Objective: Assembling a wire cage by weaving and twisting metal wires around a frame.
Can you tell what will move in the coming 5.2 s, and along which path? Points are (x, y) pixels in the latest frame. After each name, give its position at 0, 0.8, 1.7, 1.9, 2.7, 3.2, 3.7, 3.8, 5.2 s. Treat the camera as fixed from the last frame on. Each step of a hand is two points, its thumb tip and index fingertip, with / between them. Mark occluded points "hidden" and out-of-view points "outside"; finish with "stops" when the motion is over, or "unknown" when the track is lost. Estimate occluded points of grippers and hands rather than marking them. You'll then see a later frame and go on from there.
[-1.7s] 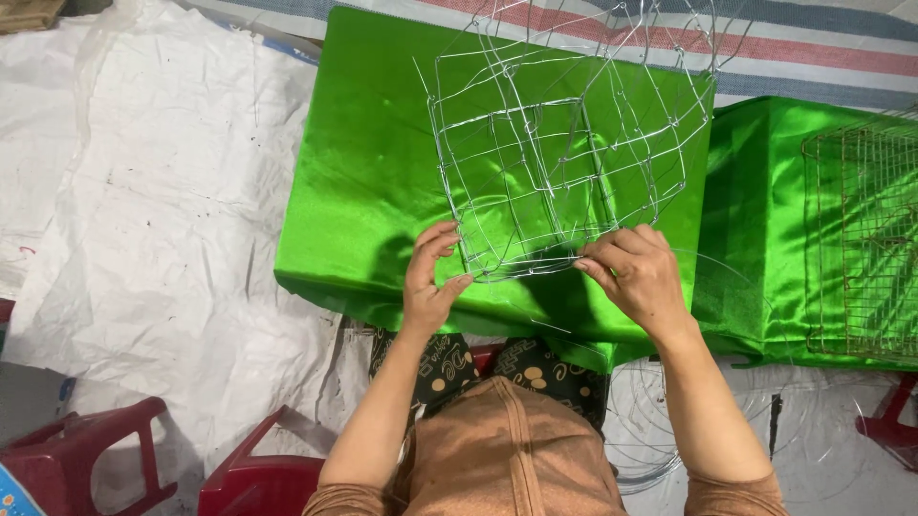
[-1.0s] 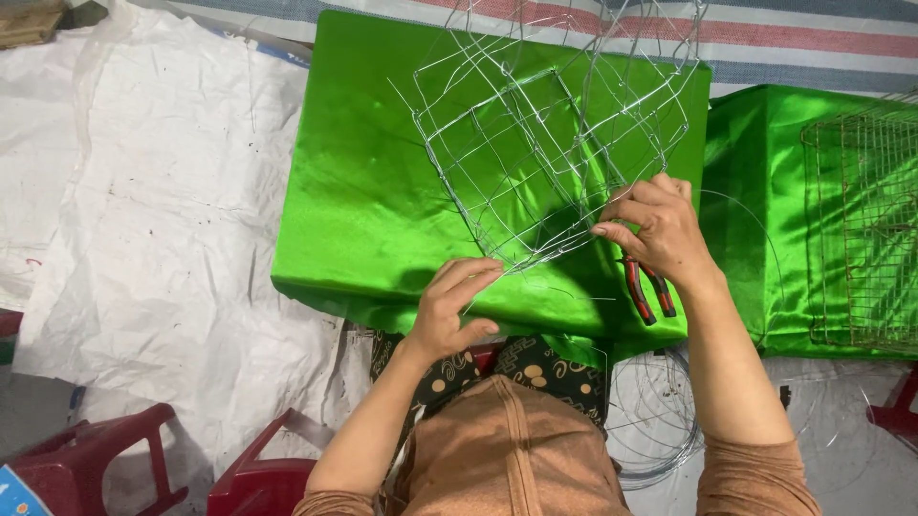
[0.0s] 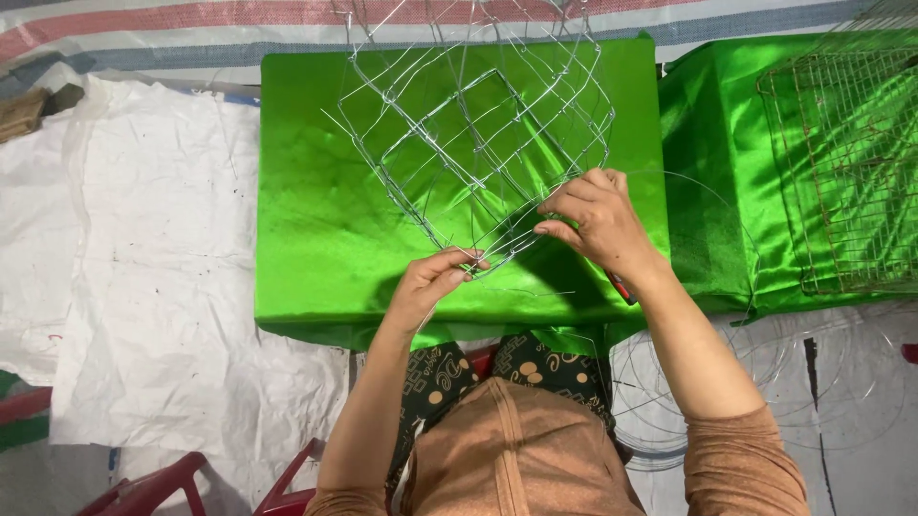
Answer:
silver wire cage: (476, 126) (473, 124) (469, 119) (469, 120) (454, 124) (442, 127) (435, 128) stops
long thin binding wire: (696, 181) (707, 188) (733, 173) (735, 175) (705, 193) hidden hidden hidden (633, 177)
left hand: (463, 273)/(481, 255) (450, 279)/(468, 257) (467, 293)/(482, 272) (469, 294)/(482, 269) (456, 272)/(452, 266) (415, 253)/(410, 253) (398, 248)/(394, 252) (396, 251)/(394, 255) (425, 256)/(422, 255)
right hand: (533, 230)/(543, 213) (592, 192)/(600, 181) (582, 195)/(589, 180) (582, 195)/(586, 181) (557, 202)/(562, 195) (557, 201)/(541, 194) (547, 195)/(527, 197) (551, 197)/(527, 199) (369, 322)/(354, 318)

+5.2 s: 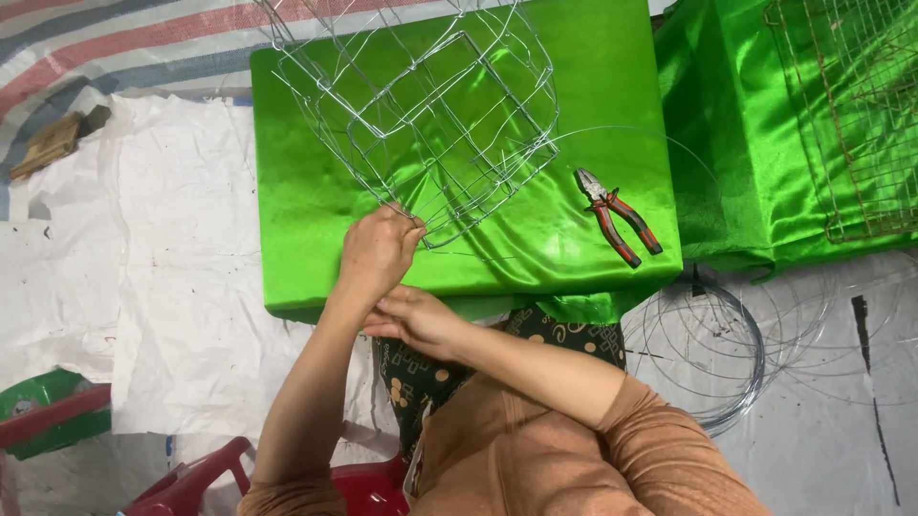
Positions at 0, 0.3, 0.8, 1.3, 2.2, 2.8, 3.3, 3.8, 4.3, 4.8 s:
silver wire cage: (416, 103) (415, 101) (411, 98) (401, 99) (377, 108) (373, 109) (371, 118) stops
long thin binding wire: (631, 129) (632, 103) (619, 114) (603, 112) (645, 193) (644, 174) (644, 200) (633, 208) (635, 186) (628, 169)
left hand: (422, 232)/(420, 232) (437, 233)/(434, 234) (444, 233)/(436, 238) (446, 234)/(449, 224) (353, 235)/(356, 234) (348, 234)/(350, 233) (445, 241)/(437, 224) (476, 194)/(468, 181) (463, 198)/(457, 193) (442, 248)/(435, 235)
right hand: (375, 301)/(360, 299) (391, 289)/(386, 306) (390, 308)/(394, 333) (399, 347)/(409, 371) (504, 179)/(497, 144) (500, 166)/(468, 166) (494, 183)/(462, 180) (500, 194)/(467, 190) (502, 179)/(490, 168) (495, 175)/(486, 177)

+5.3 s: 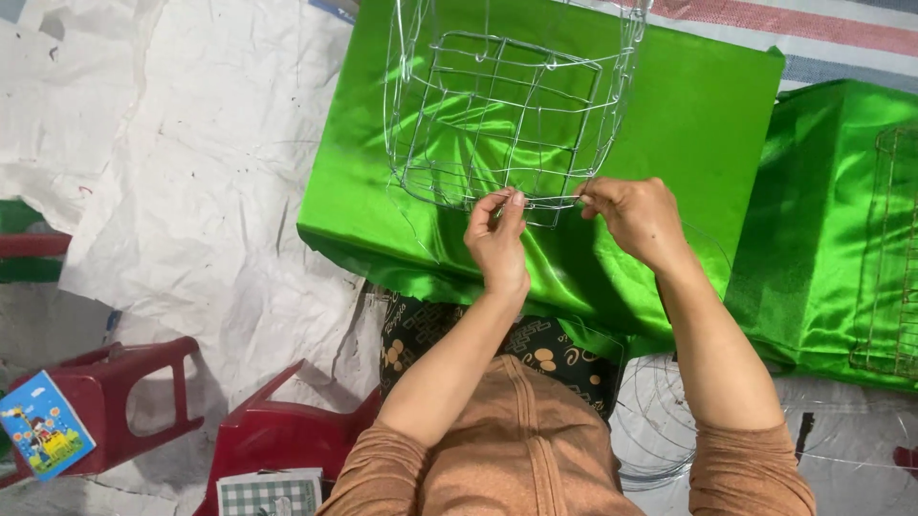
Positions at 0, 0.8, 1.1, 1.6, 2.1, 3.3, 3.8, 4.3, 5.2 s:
silver wire cage: (509, 93) (512, 98) (515, 96) (528, 99) (529, 104) (519, 101) (512, 96) (507, 92) (507, 72)
long thin binding wire: (720, 234) (711, 241) hidden hidden hidden hidden (718, 249) (726, 247) (720, 191)
left hand: (519, 196)/(509, 194) (521, 197)/(508, 195) (446, 233)/(438, 215) (467, 173)/(415, 169) (466, 177)/(417, 166) (571, 236)/(566, 198) (579, 201)/(587, 188) (575, 194)/(577, 194) (552, 203)/(550, 199)
right hand: (584, 195)/(576, 199) (584, 197)/(577, 199) (591, 199)/(582, 203) (593, 199)/(587, 204) (593, 197)/(588, 203) (588, 201)/(586, 203) (584, 203)/(579, 205) (598, 201)/(595, 195) (597, 187)/(620, 187)

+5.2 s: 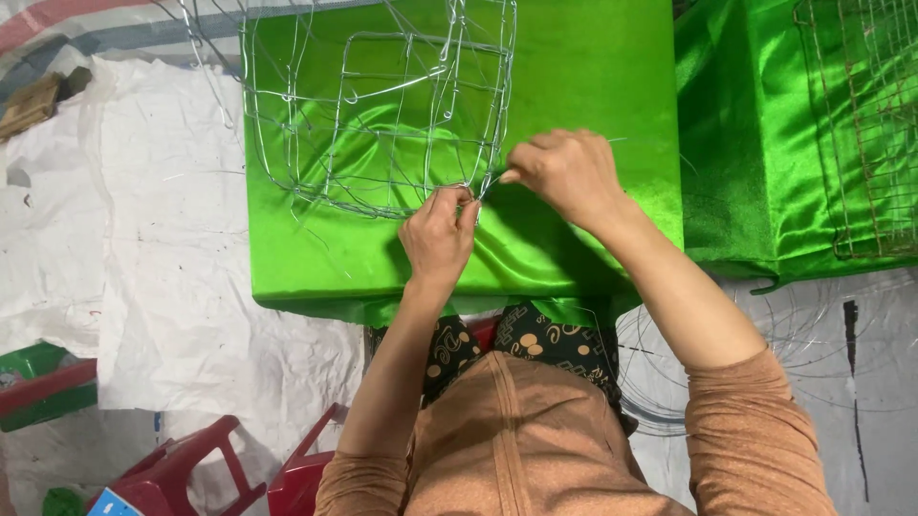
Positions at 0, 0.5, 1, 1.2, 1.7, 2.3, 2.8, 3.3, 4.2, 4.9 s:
long thin binding wire: (620, 139) (594, 156) (731, 187) (686, 177) (616, 122) (664, 210) (618, 237) (603, 254) hidden (656, 327)
left hand: (469, 204)/(464, 201) (449, 205)/(446, 205) (457, 211)/(450, 211) (456, 211)/(447, 211) (459, 211)/(455, 202) (462, 213)/(458, 207) (450, 222)/(457, 218) (450, 222)/(452, 214) (434, 232)/(437, 231) (437, 238)/(442, 240)
right hand: (501, 175)/(525, 167) (612, 155)/(598, 151) (668, 182)/(641, 190) (658, 182)/(637, 190) (634, 125)/(617, 128) (665, 220)/(625, 213) (656, 219)/(606, 225) (623, 246)/(587, 248) unknown

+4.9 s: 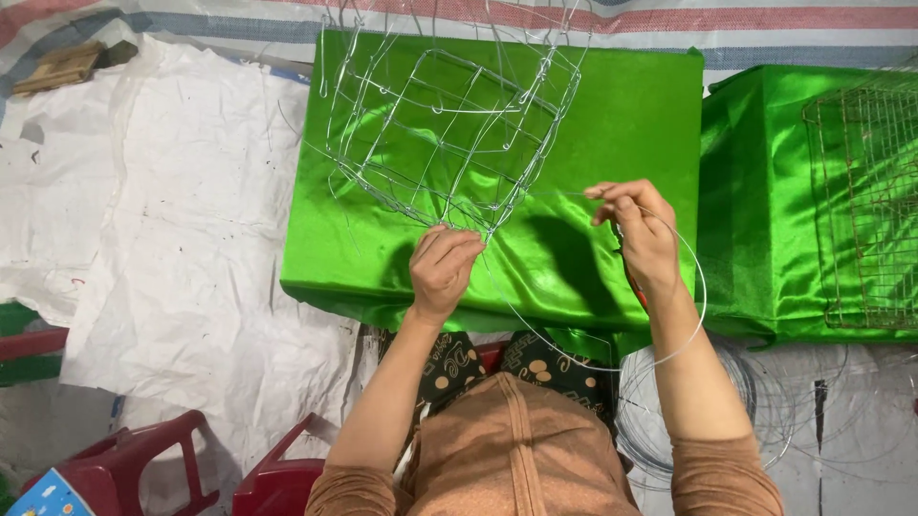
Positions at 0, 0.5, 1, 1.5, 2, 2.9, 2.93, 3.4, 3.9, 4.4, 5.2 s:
silver wire cage: (448, 112) (450, 112) (447, 112) (443, 116) (444, 118) (446, 124) (445, 125) (439, 126) (446, 119) (442, 120) (423, 165)
long thin binding wire: (674, 354) (677, 306) (698, 366) (677, 293) (683, 226) (584, 244) (573, 243) (535, 245) (485, 252) (381, 252) (353, 330)
left hand: (481, 245)/(484, 247) (466, 237)/(459, 239) (484, 240)/(471, 216) (473, 235)/(475, 223) (477, 237)/(482, 231) (439, 249)/(421, 232) (434, 252)/(416, 235) (438, 259)/(425, 242) (441, 237)/(447, 246) (353, 257)/(363, 255) (300, 353)/(243, 371)
right hand: (620, 199)/(606, 198) (581, 170)/(570, 179) (643, 207)/(624, 219) (573, 191)/(559, 202) (561, 198)/(549, 211) (530, 312)/(526, 303) (525, 284)/(520, 274) (563, 236)/(529, 232) (498, 262)/(484, 229) (469, 279)/(491, 205) (490, 215)/(476, 203)

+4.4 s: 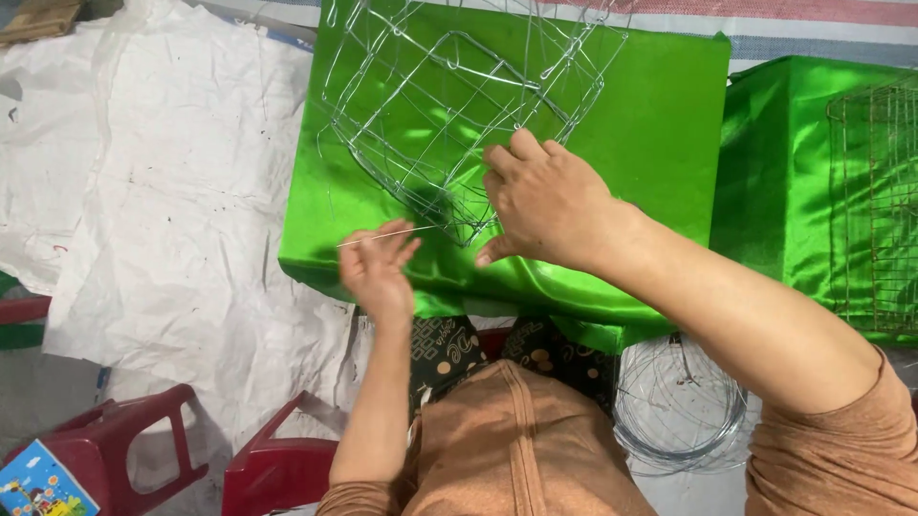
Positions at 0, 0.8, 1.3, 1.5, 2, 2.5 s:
silver wire cage: (462, 97) (437, 145) (438, 141) (442, 137) stops
long thin binding wire: (387, 235) (352, 312) (328, 272) stops
left hand: (358, 239)/(368, 237) (298, 334)/(238, 351) (379, 194)/(378, 177) (392, 188)/(390, 186) (423, 201)/(434, 206) (434, 191)/(434, 197)
right hand: (482, 269)/(508, 192) (507, 202)/(493, 188) (536, 205)/(537, 189) (542, 188)/(540, 166) (522, 178)/(515, 188) (522, 193)/(528, 202)

